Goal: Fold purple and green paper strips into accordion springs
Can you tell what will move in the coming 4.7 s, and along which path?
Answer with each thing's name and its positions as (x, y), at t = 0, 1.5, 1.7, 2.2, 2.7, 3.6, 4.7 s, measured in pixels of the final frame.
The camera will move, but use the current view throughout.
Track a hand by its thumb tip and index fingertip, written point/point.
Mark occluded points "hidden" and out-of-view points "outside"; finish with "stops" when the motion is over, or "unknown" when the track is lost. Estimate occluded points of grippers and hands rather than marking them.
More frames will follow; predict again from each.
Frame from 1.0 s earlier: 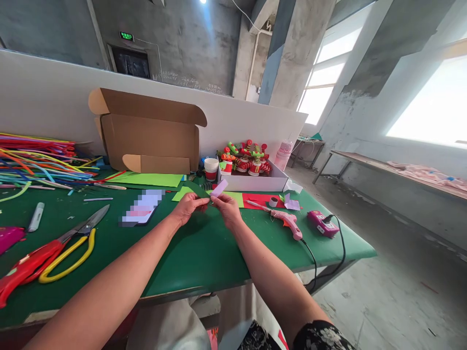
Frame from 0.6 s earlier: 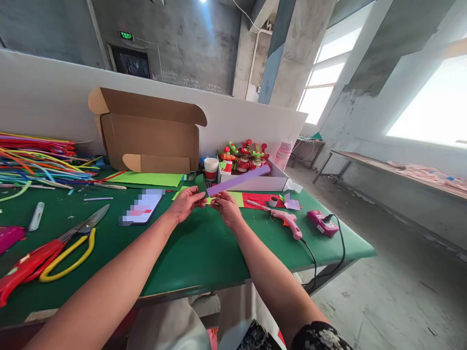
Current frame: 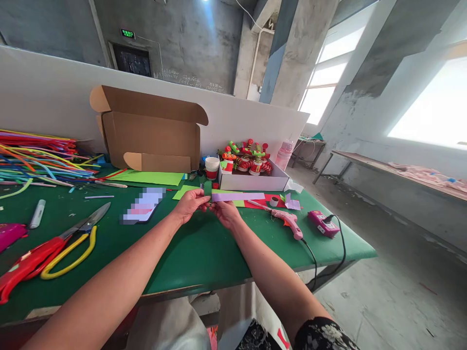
purple paper strip: (237, 196) (185, 225) (189, 227) (191, 227) (187, 231) (181, 233) (182, 178)
green paper strip: (208, 189) hidden hidden (196, 186) (197, 185) (206, 193) (215, 189)

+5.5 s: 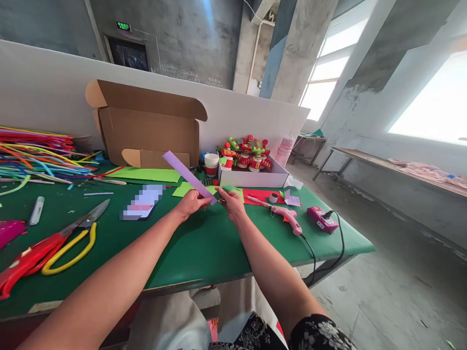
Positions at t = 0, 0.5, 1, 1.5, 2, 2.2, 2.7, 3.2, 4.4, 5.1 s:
purple paper strip: (190, 177) (189, 177) (184, 178) (183, 177) (182, 178) (186, 222) (208, 231) stops
green paper strip: (225, 191) (230, 182) (221, 190) (223, 185) (220, 184) (209, 169) (228, 197) (232, 196) stops
left hand: (216, 200)/(212, 202) (213, 200)/(208, 201) (214, 197)/(211, 198) (214, 196)/(210, 196) (211, 191)/(209, 193) (207, 191)/(210, 192) (205, 186)/(207, 187) (213, 195)/(211, 194) (212, 195)/(211, 197) (207, 192)/(208, 192)
right hand: (217, 187)/(217, 191) (218, 186)/(218, 189) (204, 198)/(210, 203) (207, 195)/(214, 202) (208, 197)/(213, 197) (212, 193)/(212, 193) (210, 194)/(212, 196) (209, 196)/(213, 194) stops

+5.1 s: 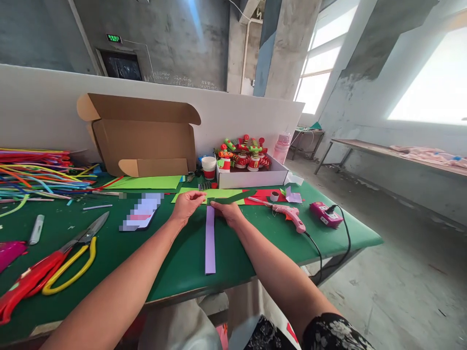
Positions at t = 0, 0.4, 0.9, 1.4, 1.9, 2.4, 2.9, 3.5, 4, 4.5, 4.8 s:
purple paper strip: (210, 238) (210, 238) (213, 238) (213, 239) (219, 237) (206, 226) (183, 206) (189, 187) (177, 179) (178, 179) (181, 176)
green paper strip: (231, 198) (235, 199) (235, 199) (234, 199) (229, 196) (217, 191) (234, 180) (217, 193) (207, 217) (191, 225) (189, 225)
left hand: (206, 196)/(207, 196) (205, 197)/(209, 201) (205, 198)/(208, 203) (192, 196)/(203, 191) (206, 198)/(216, 199) (210, 195)/(209, 198) (211, 198)/(209, 198) stops
right hand: (207, 202)/(213, 198) (207, 202)/(214, 199) (208, 203)/(214, 200) (206, 200)/(207, 201) (209, 199)/(213, 199) (216, 187)/(212, 196) (209, 196)/(214, 198) (208, 200)/(216, 204) (211, 195)/(212, 199) stops

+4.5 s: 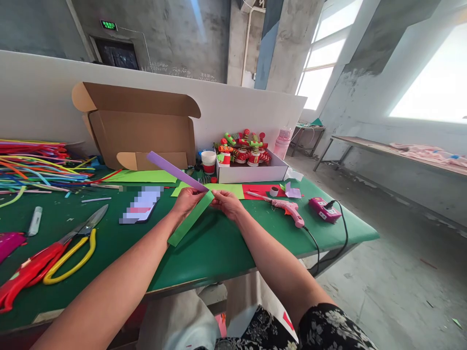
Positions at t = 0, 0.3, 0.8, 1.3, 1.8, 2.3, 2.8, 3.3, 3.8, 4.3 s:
purple paper strip: (178, 172) (181, 170) (191, 161) (217, 158) (224, 166) (224, 167) (218, 162) (216, 161) (219, 165) (224, 170)
green paper strip: (191, 219) (190, 218) (186, 215) (187, 191) (183, 182) (182, 184) (183, 183) (183, 182) (183, 183) (188, 178)

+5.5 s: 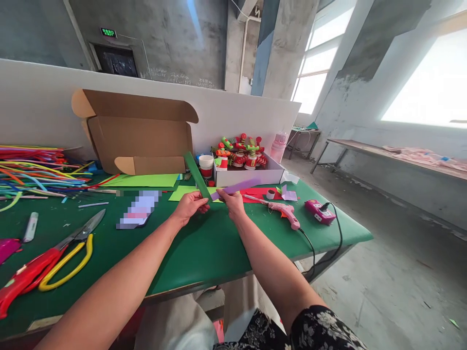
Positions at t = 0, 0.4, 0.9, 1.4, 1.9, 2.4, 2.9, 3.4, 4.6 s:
purple paper strip: (236, 187) (227, 189) (224, 183) (231, 188) (230, 183) (215, 187) (181, 206) (181, 198) (197, 174)
green paper strip: (198, 176) (194, 176) (188, 173) (200, 177) (197, 180) (196, 178) (198, 175) (207, 173) (229, 190)
left hand: (213, 198)/(207, 200) (206, 196)/(196, 199) (199, 193)/(191, 195) (207, 196)/(198, 197) (211, 198)/(200, 201) (211, 197)/(201, 200) (210, 198)/(204, 201) (208, 197)/(206, 198) (212, 196)/(206, 200)
right hand: (216, 188)/(219, 192) (233, 180)/(235, 185) (256, 174)/(249, 174) (207, 192)/(210, 198) (206, 195)/(210, 200) (206, 194)/(209, 200) (205, 195)/(206, 196) (208, 192)/(210, 194) (206, 193)/(211, 199)

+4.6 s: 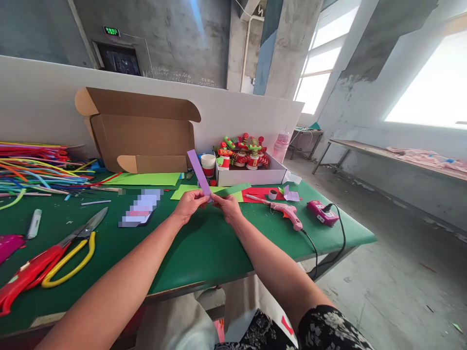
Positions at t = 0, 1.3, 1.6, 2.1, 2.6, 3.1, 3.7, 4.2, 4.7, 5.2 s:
purple paper strip: (199, 173) (201, 175) (201, 172) (200, 171) (203, 171) (212, 169) (216, 174) (214, 179) (213, 173) (216, 172)
green paper strip: (231, 190) (232, 190) (227, 193) (189, 204) (192, 202) (184, 191) (188, 191) (186, 189) (187, 196) (187, 190)

